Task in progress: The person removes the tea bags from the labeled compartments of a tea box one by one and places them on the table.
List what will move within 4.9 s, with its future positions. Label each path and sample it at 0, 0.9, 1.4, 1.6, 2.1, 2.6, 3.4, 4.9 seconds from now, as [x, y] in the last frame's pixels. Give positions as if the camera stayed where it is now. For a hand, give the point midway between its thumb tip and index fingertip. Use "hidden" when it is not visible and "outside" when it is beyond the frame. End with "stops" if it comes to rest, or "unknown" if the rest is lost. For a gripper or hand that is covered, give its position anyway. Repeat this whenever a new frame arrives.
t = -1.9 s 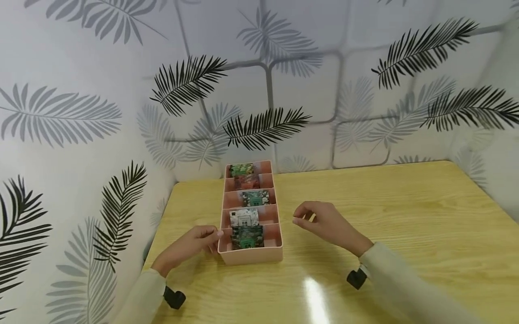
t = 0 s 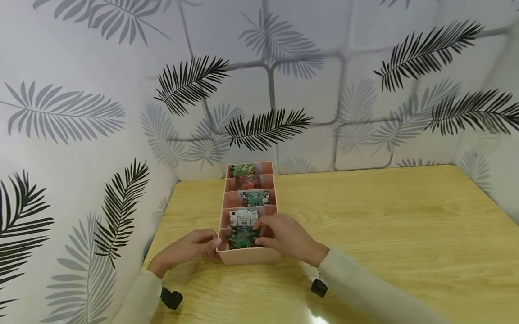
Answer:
dark tea bag with green label: [243, 240] [251, 237] [265, 226] [265, 224] [270, 212] [286, 198] [299, 193] [303, 192]
right hand: [257, 232] [258, 222] [275, 208] [275, 207] [282, 196] [296, 185] [306, 180] [307, 179]

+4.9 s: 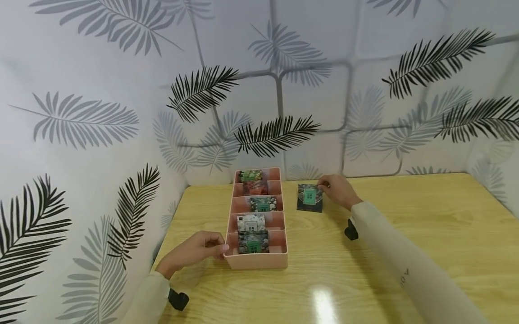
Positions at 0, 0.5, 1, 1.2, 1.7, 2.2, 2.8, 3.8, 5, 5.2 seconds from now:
right hand: [314, 185] [314, 186] [313, 187] [313, 187] [315, 185] [312, 187] [295, 193] [268, 222] [265, 238] [264, 239]

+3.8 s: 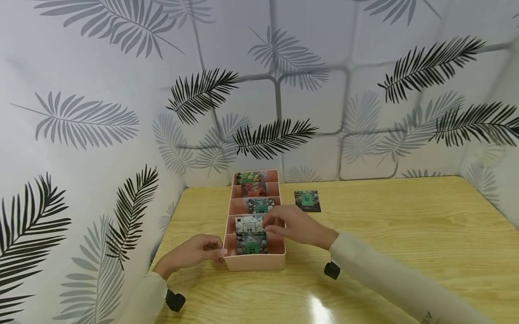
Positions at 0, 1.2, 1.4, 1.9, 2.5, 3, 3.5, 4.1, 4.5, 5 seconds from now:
dark tea bag with green label: [252, 245] [250, 245] [249, 245] [248, 247] [253, 244] [259, 235] [267, 223] [279, 214] [290, 206] [304, 200]
right hand: [266, 223] [264, 239] [263, 240] [260, 240] [261, 230] [268, 217] [277, 205] [289, 200] [301, 193] [312, 189]

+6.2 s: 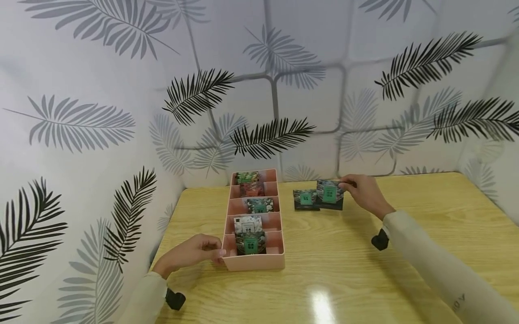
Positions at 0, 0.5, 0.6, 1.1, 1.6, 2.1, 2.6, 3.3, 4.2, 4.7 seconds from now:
right hand: [334, 182] [338, 184] [338, 185] [337, 185] [335, 186] [334, 185] [336, 185] [317, 186] [287, 197] [273, 213]

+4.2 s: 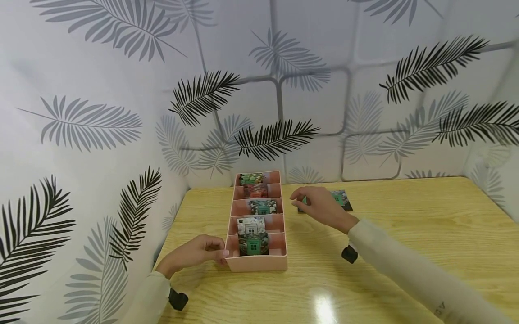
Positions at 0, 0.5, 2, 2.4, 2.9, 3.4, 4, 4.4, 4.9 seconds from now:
dark tea bag with green label: [254, 244] [254, 244] [254, 246] [254, 248] [256, 246] [260, 239] [271, 222] [280, 217] [297, 212]
right hand: [290, 199] [276, 214] [265, 236] [264, 242] [264, 236] [269, 222] [280, 205] [289, 200] [305, 197]

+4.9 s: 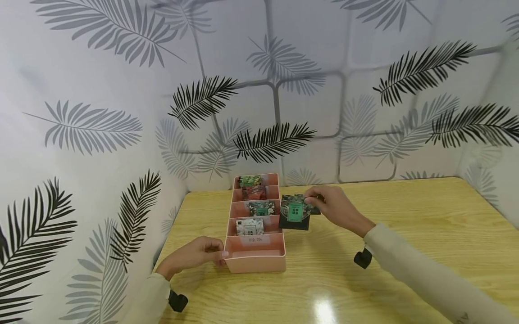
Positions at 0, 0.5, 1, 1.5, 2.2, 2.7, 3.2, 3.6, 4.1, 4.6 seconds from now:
dark tea bag with green label: [295, 212] [313, 209] [335, 205] [352, 201] [367, 201] [365, 201] [362, 199] [360, 199] [357, 204] [357, 204]
right hand: [302, 198] [319, 195] [340, 192] [355, 189] [367, 188] [365, 188] [361, 187] [359, 188] [359, 187] [355, 189]

